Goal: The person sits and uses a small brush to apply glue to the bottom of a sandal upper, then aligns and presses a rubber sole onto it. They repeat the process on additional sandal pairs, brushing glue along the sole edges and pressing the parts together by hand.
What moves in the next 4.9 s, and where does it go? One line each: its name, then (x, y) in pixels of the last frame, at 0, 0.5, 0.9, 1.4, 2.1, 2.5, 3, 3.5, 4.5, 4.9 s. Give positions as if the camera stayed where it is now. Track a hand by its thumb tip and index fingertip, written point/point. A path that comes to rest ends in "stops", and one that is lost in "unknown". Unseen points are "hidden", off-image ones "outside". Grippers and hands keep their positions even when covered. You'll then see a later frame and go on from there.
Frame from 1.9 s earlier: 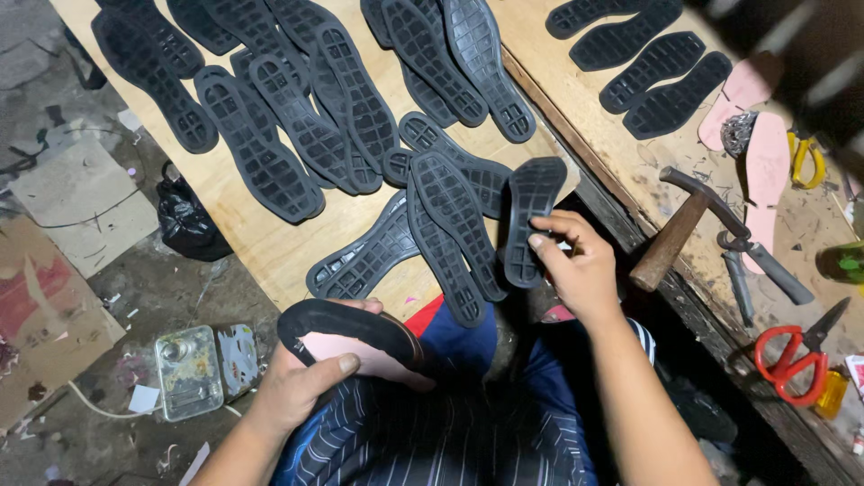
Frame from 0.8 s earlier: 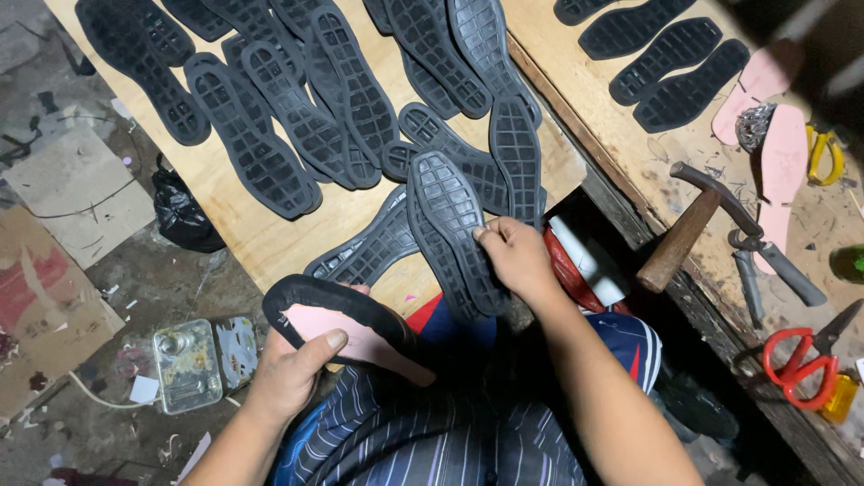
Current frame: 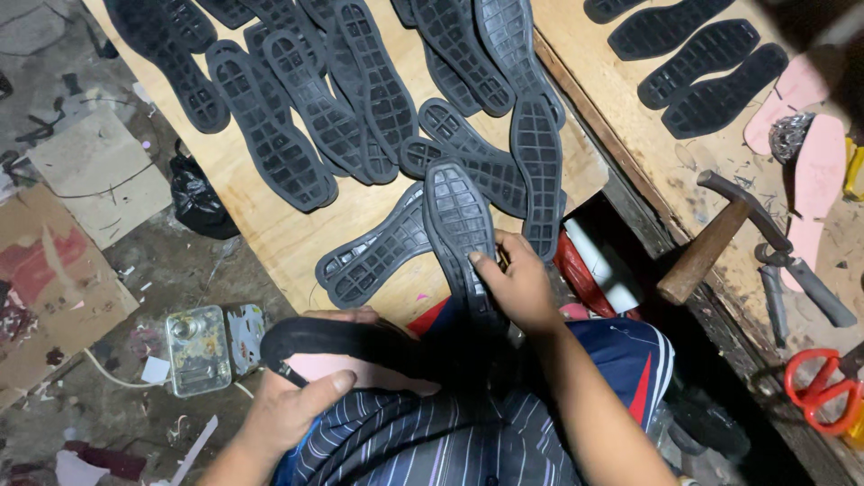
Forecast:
black shoe upper with pink insole: (348, 360) (364, 388) (358, 373) (382, 313) (386, 311) (387, 304) (391, 303) (417, 309) (428, 312) (431, 303)
black rubber sole with ribbed tread: (697, 63) (697, 63) (697, 63) (697, 63) (697, 63) (708, 52) (766, 22) (428, 258) (538, 301) (508, 297)
black grid-pattern rubber sole: (466, 240) (378, 243) (364, 219) (347, 228) stops
black grid-pattern rubber sole: (443, 254) (391, 244) (356, 238) (352, 231) stops
thin yellow stick tool: hidden hidden hidden hidden (663, 140) (640, 190) (610, 256) (577, 326) hidden hidden
left hand: (347, 376)/(355, 327) (380, 416)/(396, 383) (371, 396)/(374, 344) (388, 315)/(401, 286) (390, 314)/(395, 288) (388, 309)/(388, 272) (396, 303)/(389, 265) (341, 229)/(386, 211) (417, 293)/(430, 263) (374, 241)/(418, 215)
right hand: (478, 257)/(485, 239) (394, 266)/(386, 244) (394, 230)/(417, 198) (461, 290)/(453, 265) (635, 136)/(653, 124) (620, 96)/(655, 90) (777, 17)/(802, 15) (538, 322)/(515, 315) (578, 325)/(521, 285) (515, 362)/(506, 295)

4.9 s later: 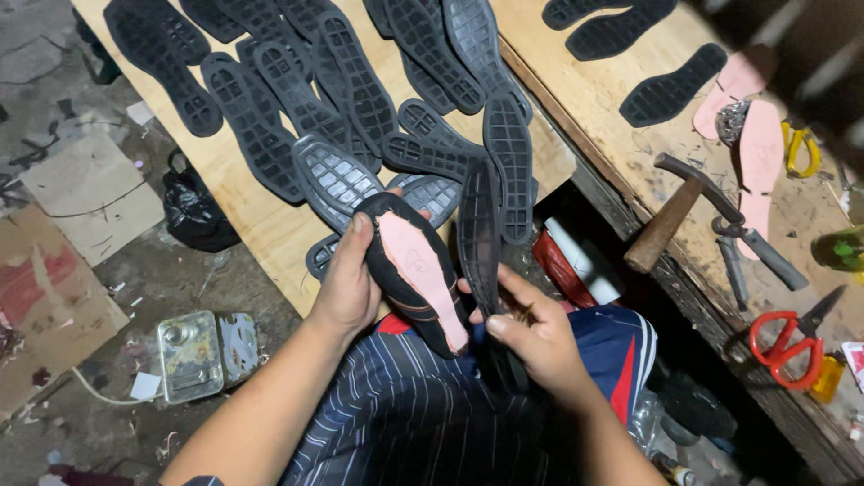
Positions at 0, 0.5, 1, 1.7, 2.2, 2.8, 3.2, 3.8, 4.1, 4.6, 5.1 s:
black shoe upper with pink insole: (413, 273) (400, 293) (395, 294) (399, 286) (403, 281) (446, 262) (452, 224) (449, 228) (454, 231) (476, 266) (485, 267)
black rubber sole with ribbed tread: (483, 263) (417, 272) (412, 272) (406, 257) (410, 253) (468, 231) (487, 218) (489, 211) (496, 214) (533, 254) (537, 265)
thin yellow stick tool: hidden hidden hidden (485, 327) (472, 326) (452, 325) hidden hidden hidden hidden hidden
left hand: (358, 214)/(399, 195) (369, 236)/(403, 202) (424, 271)/(403, 213) (385, 207)/(378, 198) (392, 212)/(383, 200) (454, 153)/(470, 171) (517, 244)/(489, 215) (504, 243)/(488, 201) (509, 253)/(494, 200) (539, 315)/(495, 223) (545, 323)/(484, 230)
right hand: (492, 322)/(483, 265) (435, 337)/(461, 275) (431, 338)/(459, 282) (444, 340)/(463, 282) (446, 341)/(455, 290) (513, 308)/(469, 296) (545, 292)/(493, 288) (479, 330)/(541, 275) (478, 345)/(541, 292) (512, 308)/(558, 253) (505, 299)/(541, 266)

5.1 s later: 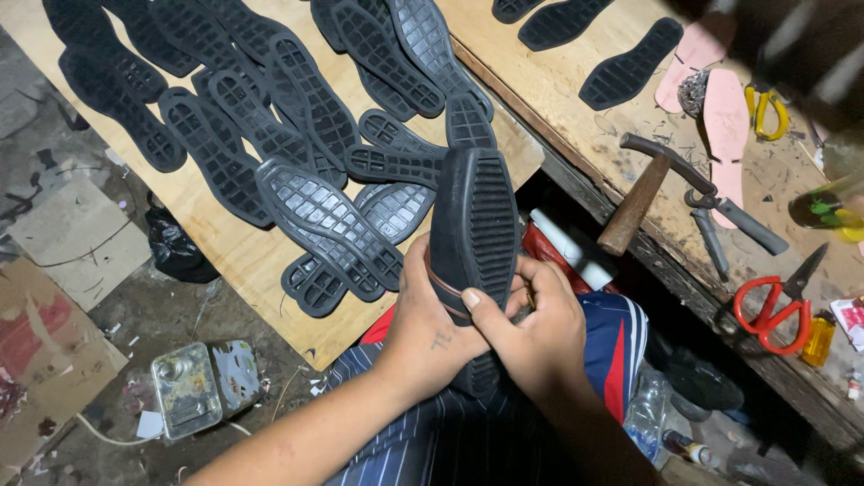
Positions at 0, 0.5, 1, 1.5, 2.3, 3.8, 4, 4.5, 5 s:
black shoe upper with pink insole: (448, 270) (443, 280) (396, 230) (389, 240) (436, 305) (393, 224) (411, 244) (400, 242) (393, 241)
black rubber sole with ribbed tread: (486, 263) (477, 273) (422, 211) (413, 219) (484, 297) (424, 207) (430, 212) (426, 217) (418, 219)
left hand: (511, 319)/(443, 233) (494, 322)/(449, 258) (461, 240)/(409, 209) (446, 255)/(428, 210) (473, 378)/(446, 257) (420, 217)/(403, 186) (400, 215)/(403, 189) (448, 249)/(403, 203) (462, 260)/(398, 208)
right hand: (473, 300)/(506, 261) (502, 280)/(502, 262) (457, 335)/(485, 272) (475, 357)/(481, 290) (520, 306)/(538, 255) (457, 337)/(492, 271) (464, 337)/(490, 271) (465, 343)/(490, 273) (455, 344)/(480, 275)

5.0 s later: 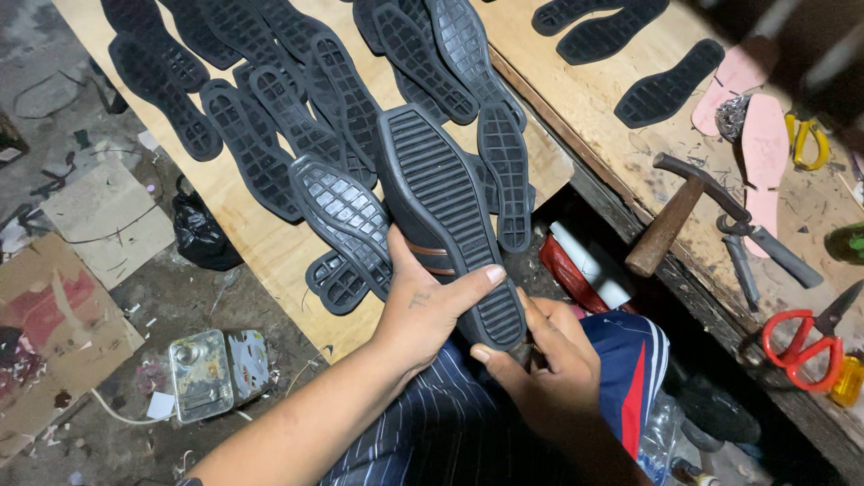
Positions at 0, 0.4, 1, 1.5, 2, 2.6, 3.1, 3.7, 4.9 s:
black shoe upper with pink insole: (425, 247) (423, 249) (409, 242) (414, 251) (418, 256) (418, 272) (420, 276) (420, 282) (405, 223)
black rubber sole with ribbed tread: (452, 227) (450, 228) (435, 227) (440, 235) (440, 239) (433, 246) (442, 254) (439, 253) (433, 210)
thin yellow stick tool: hidden hidden hidden (523, 339) (516, 365) (510, 334) (506, 308) (505, 319) (553, 317)
left hand: (494, 271)/(432, 215) (485, 270)/(445, 216) (462, 253)/(450, 209) (472, 259)/(442, 230) (473, 277)/(453, 222) (472, 309)/(461, 238) (480, 323)/(460, 237) (478, 320)/(454, 238) (466, 238)/(425, 206)
right hand: (479, 355)/(510, 287) (473, 362)/(515, 295) (472, 364)/(513, 307) (469, 343)/(518, 290) (460, 367)/(500, 321) (558, 374)/(552, 337) (519, 361)/(525, 335) (521, 362)/(525, 345) (542, 317)/(537, 315)

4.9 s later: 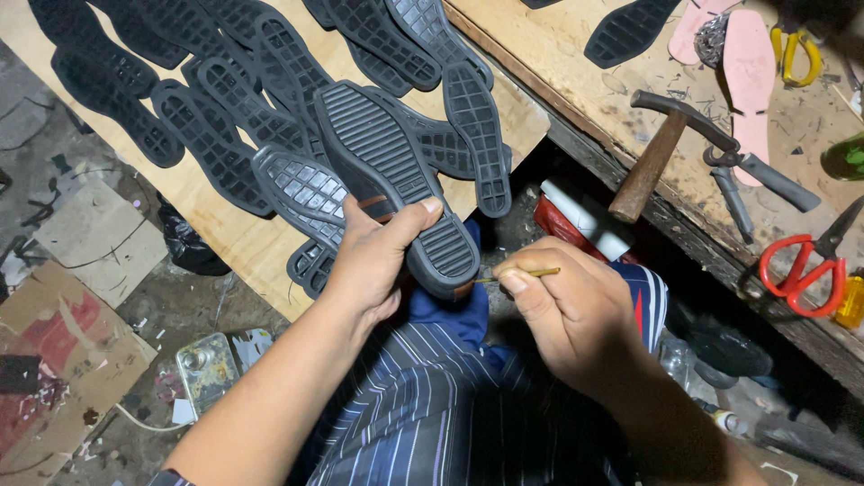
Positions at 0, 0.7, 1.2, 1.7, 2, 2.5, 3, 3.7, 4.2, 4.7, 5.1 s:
black shoe upper with pink insole: (370, 200) (368, 199) (357, 195) (373, 206) (378, 216) (392, 223) (407, 226) (386, 259) (391, 275) (386, 272) (389, 283)
black rubber sole with ribbed tread: (397, 182) (393, 175) (382, 172) (403, 182) (406, 192) (417, 194) (441, 208) (408, 235) (404, 245) (399, 246) (402, 258)
thin yellow stick tool: (524, 274) (496, 287) (473, 293) (431, 253) (476, 269) (435, 257) (442, 250) (475, 252) (454, 259) (453, 282) (488, 281)
left hand: (432, 205)/(390, 179) (433, 203)/(383, 175) (427, 203)/(363, 171) (446, 220)/(386, 182) (447, 225)/(391, 191) (462, 245)/(393, 191) (473, 267)/(406, 200) (435, 289)/(415, 209) (429, 306)/(414, 224) (429, 304)/(413, 226) (424, 319)/(413, 236)
right hand: (513, 276)/(508, 274) (482, 294)/(480, 282) (458, 302)/(460, 290) (444, 286)/(435, 265) (488, 284)/(485, 265) (451, 287)/(445, 268) (452, 272)/(446, 254) (495, 299)/(491, 273) (464, 310)/(461, 280) (460, 327)/(456, 303) (469, 294)/(468, 245)

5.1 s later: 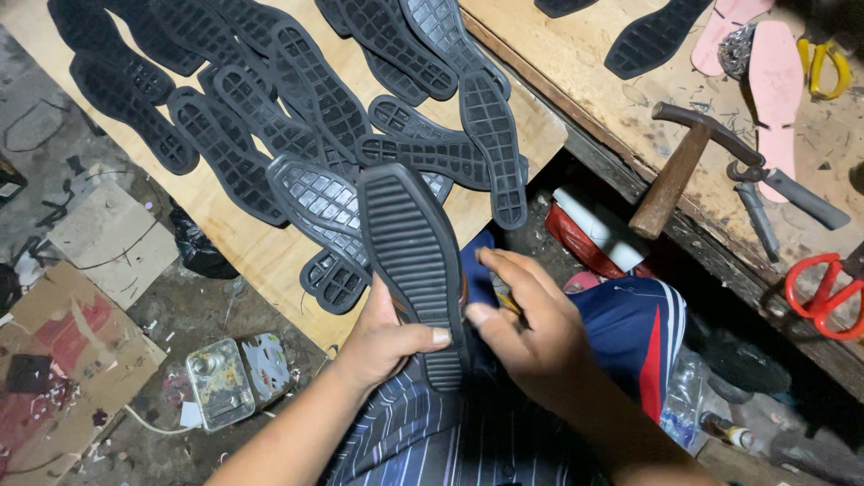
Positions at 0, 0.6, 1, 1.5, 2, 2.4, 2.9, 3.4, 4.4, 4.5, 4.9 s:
black shoe upper with pink insole: (405, 300) (442, 280) (444, 280) (449, 284) (464, 289) (463, 288) (448, 291) (437, 294) (412, 284) stops
black rubber sole with ribbed tread: (419, 274) (462, 299) (453, 304) (460, 311) (473, 318) (471, 317) (458, 319) (430, 320) (396, 308) (393, 306) (388, 304)
thin yellow stick tool: (506, 300) hidden hidden hidden (496, 292) (501, 291) (497, 294) (462, 303) (444, 318) (447, 323) (440, 317)
left hand: (441, 338)/(430, 251) (457, 347)/(439, 249) (465, 304)/(450, 250) (471, 299)/(461, 254) (490, 305)/(484, 264) (488, 305)/(479, 261) (470, 305)/(458, 263) (434, 298)/(423, 260) (371, 271)/(370, 248) (366, 269)/(365, 246) (360, 270)/(359, 246)
right hand: (487, 313)/(487, 262) (469, 334)/(471, 281) (465, 348)/(468, 288) (498, 327)/(494, 279) (543, 331)/(532, 309) (537, 321)/(528, 303) (528, 336)/(520, 319) (486, 365)/(477, 333) (460, 372)/(451, 341) (460, 380)/(455, 347) (453, 369)/(449, 336)

